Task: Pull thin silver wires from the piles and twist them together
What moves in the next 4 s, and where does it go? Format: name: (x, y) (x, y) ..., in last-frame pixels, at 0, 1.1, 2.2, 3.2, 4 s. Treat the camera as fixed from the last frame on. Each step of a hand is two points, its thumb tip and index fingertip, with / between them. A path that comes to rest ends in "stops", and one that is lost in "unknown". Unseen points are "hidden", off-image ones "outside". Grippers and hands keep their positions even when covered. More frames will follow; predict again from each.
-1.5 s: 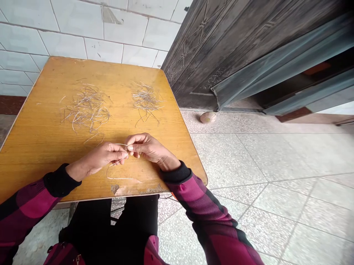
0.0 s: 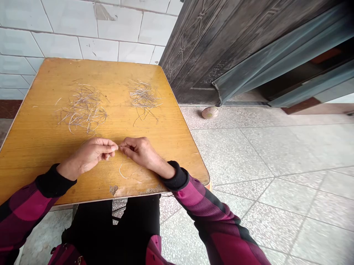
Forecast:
thin bent silver wire: (120, 152) (122, 156) (116, 156) (122, 144) (120, 146)
left hand: (117, 149)/(114, 153) (118, 147)/(119, 149) (114, 141)/(115, 147) (120, 150)/(119, 156) (114, 150)/(114, 157)
right hand: (121, 148)/(121, 152) (118, 148)/(120, 149) (115, 149)/(116, 152) (122, 137)/(126, 139) (121, 140)/(124, 141)

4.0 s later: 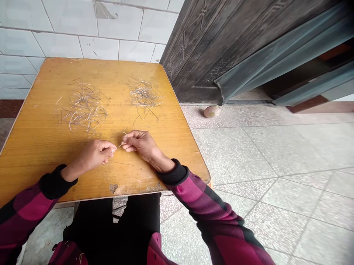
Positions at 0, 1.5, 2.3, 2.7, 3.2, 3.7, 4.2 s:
left hand: (114, 149)/(114, 156) (109, 156)/(110, 156) (115, 147)/(112, 156) (117, 148)/(111, 156) (113, 154)/(106, 158) (111, 150)/(109, 154) (107, 148)/(112, 149)

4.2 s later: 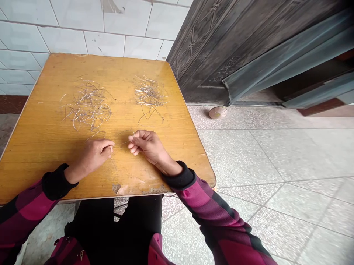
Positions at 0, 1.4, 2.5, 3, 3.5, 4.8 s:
left hand: (111, 147)/(115, 148) (112, 150)/(116, 154) (121, 161)/(120, 164) (120, 161)/(118, 165) (115, 155)/(120, 156) (116, 152)/(117, 157)
right hand: (127, 137)/(133, 142) (129, 136)/(133, 138) (126, 139)/(128, 141) (125, 135)/(127, 139) (124, 164)/(127, 159) (120, 155)/(124, 152)

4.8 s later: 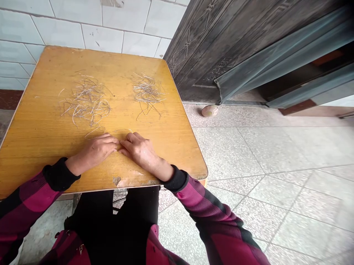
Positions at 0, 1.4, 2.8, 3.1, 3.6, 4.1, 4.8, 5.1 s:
thin bent silver wire: (121, 145) (123, 142) (123, 144) (123, 144) (125, 143) (128, 142) (130, 140) (131, 138)
left hand: (117, 146)/(117, 151) (119, 149)/(119, 151) (115, 149)/(113, 156) (115, 148)/(119, 148) (119, 152)/(124, 141) (119, 152)/(127, 144) (127, 174)/(131, 157) (127, 167)/(131, 152)
right hand: (120, 150)/(123, 147) (121, 152)/(120, 154) (146, 148)/(144, 150) (146, 138)/(144, 140) (129, 133)/(129, 136) (131, 134)/(131, 136) (134, 132)/(134, 134) (137, 128)/(136, 130)

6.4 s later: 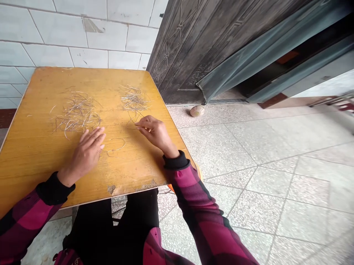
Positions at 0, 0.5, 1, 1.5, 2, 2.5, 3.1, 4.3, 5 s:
thin bent silver wire: (120, 148) (120, 148) (120, 148) (120, 144) (129, 130) hidden hidden hidden hidden
long thin silver wire: hidden hidden hidden hidden hidden hidden hidden (79, 125) (91, 116)
left hand: (102, 145)/(108, 136) (70, 131)/(75, 130) (63, 126)/(68, 127) (70, 130)/(74, 132) (71, 130)/(76, 131) (69, 128)/(74, 130) (70, 132)/(75, 127) (63, 130)/(71, 127) (71, 135)/(81, 136)
right hand: (137, 129)/(134, 128) (135, 173)/(130, 171) (127, 158)/(128, 161) (124, 152)/(126, 154) (131, 135)/(131, 136) (108, 136)/(107, 136) (95, 145)/(97, 147) (85, 127)/(83, 129) (101, 121)/(100, 121)

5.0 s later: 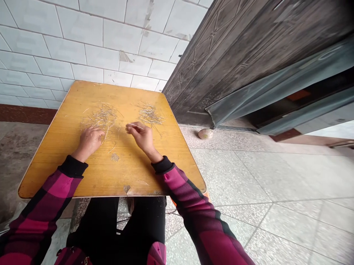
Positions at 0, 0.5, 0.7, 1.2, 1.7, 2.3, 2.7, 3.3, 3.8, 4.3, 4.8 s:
long thin silver wire: (121, 123) (128, 111) (127, 119) (131, 142) (137, 150) (132, 160) (133, 160) (146, 167) (148, 172) (151, 172) (142, 161)
left hand: (98, 136)/(105, 138) (107, 138)/(113, 136) (107, 135)/(112, 134) (124, 145)/(125, 147) (126, 151)/(126, 154) (133, 162)/(129, 168) (130, 162)/(126, 169) (131, 166)/(128, 173) (131, 168)/(126, 173) (130, 166)/(125, 172) (132, 162)/(129, 168)
right hand: (128, 128)/(126, 128) (138, 114)/(140, 114) (136, 117)/(138, 116) (138, 145)/(140, 144) (155, 144)/(152, 142) (134, 160)/(129, 156) (140, 163)/(133, 158) (164, 171)/(156, 168) (169, 177)/(162, 178) (180, 178)/(174, 180) (151, 167)/(145, 163)

